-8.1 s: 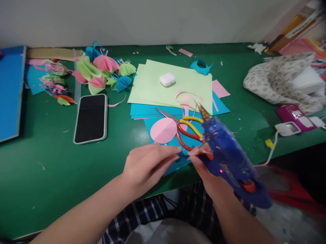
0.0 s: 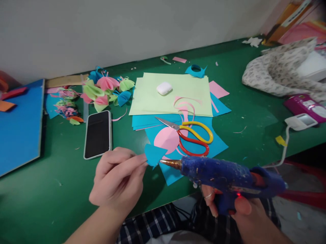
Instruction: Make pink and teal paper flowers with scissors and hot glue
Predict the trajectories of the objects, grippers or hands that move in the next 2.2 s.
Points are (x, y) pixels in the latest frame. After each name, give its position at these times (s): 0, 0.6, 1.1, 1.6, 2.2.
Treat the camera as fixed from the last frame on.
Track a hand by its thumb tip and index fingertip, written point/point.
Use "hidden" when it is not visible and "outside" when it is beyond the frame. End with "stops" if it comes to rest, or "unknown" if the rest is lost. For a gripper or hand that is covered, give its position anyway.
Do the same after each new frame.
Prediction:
blue hot glue gun: (227, 178) (226, 176) (226, 174) (225, 172) (225, 169)
left hand: (142, 156)/(150, 156) (140, 157)/(148, 158) (141, 156)/(148, 157) (140, 158)/(146, 157) (141, 159)/(145, 160)
right hand: (226, 211)/(207, 201) (228, 203)/(207, 195) (236, 204)/(209, 195) (239, 198)/(208, 193) (242, 195)/(210, 190)

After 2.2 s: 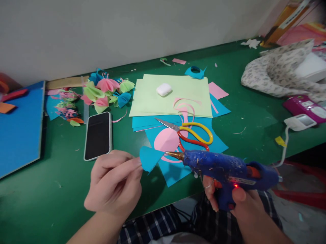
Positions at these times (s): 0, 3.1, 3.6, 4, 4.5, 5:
blue hot glue gun: (225, 170) hidden (227, 175) (223, 171) (231, 125) (225, 130)
folded teal paper petal: (150, 158) (150, 159) (150, 159) (148, 159) (133, 129) (135, 133)
pink paper circle: (167, 141) (167, 141) (167, 141) (167, 141) (167, 141) (156, 148)
left hand: (141, 160)/(144, 162) (140, 160)/(146, 161) (140, 161)/(146, 163) (140, 161)/(144, 163) (129, 132)/(129, 132) (128, 135)/(130, 134)

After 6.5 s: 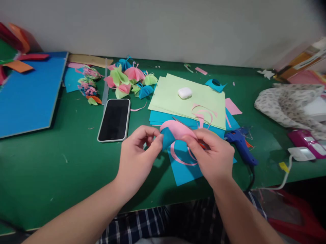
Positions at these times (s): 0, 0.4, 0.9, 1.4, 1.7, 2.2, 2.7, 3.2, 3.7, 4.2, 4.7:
pink paper circle: (178, 130) (177, 134) (176, 136) (175, 137) (173, 135) (172, 134) (172, 130) (173, 129) (172, 130) (171, 133) (173, 133)
left hand: (161, 137)/(160, 140) (160, 136)/(160, 139) (160, 137)/(154, 144) (160, 138)/(154, 145) (160, 137)/(155, 145) (160, 138)/(154, 145) (162, 137)/(160, 142) (162, 135)/(162, 139) (164, 137)/(163, 141) (162, 137)/(159, 148) (162, 137)/(158, 143)
right hand: (184, 136)/(185, 144) (184, 131)/(185, 134) (180, 131)/(184, 141) (178, 132)/(185, 143) (179, 132)/(182, 141) (179, 133)/(180, 139) (179, 133)/(179, 137) (180, 133)/(179, 137) (179, 135)/(175, 134) (177, 137)/(173, 138) (179, 136)/(177, 130)

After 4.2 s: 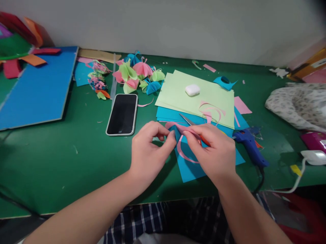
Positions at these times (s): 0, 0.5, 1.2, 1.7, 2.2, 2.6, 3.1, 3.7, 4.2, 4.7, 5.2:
folded teal paper petal: (175, 133) (174, 133) (173, 135) (176, 133) (186, 134) (187, 137) (177, 134) (175, 133) (176, 134) stops
pink paper circle: (181, 128) (183, 128) (187, 133) (189, 131) (200, 132) (200, 135) (197, 132) (194, 125) (193, 124) (193, 124) (190, 125)
left hand: (171, 132)/(168, 143) (170, 132)/(167, 138) (172, 132)/(170, 138) (170, 128)/(168, 138) (176, 138)/(178, 130) (177, 141)/(185, 133) (173, 136)/(176, 136) (172, 137)/(177, 137) (172, 138)/(177, 139) (171, 138)/(176, 140) (174, 137)/(172, 143)
right hand: (187, 132)/(183, 134) (188, 131)/(187, 125) (188, 136)/(188, 140) (190, 132)/(189, 138) (201, 128)/(196, 132) (200, 128)/(196, 133) (198, 131)/(196, 138) (189, 136)/(187, 137) (193, 133)/(188, 140) (193, 133)/(189, 140) (189, 135)/(187, 143)

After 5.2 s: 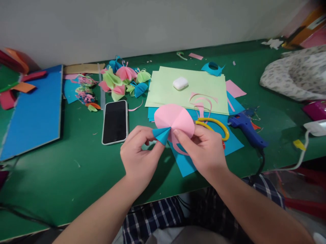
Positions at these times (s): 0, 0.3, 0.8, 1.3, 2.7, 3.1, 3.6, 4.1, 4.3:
left hand: (162, 136)/(161, 143) (162, 135)/(160, 142) (161, 132)/(158, 136) (158, 135)/(158, 140) (161, 134)/(161, 139) (162, 135)/(163, 136) (163, 137)/(164, 136) (163, 140)/(163, 141) (162, 142)/(163, 143)
right hand: (175, 132)/(175, 140) (176, 132)/(175, 139) (171, 136)/(167, 132) (172, 134)/(169, 130) (176, 130)/(173, 135) (173, 136)/(172, 142) (175, 134)/(168, 132) stops

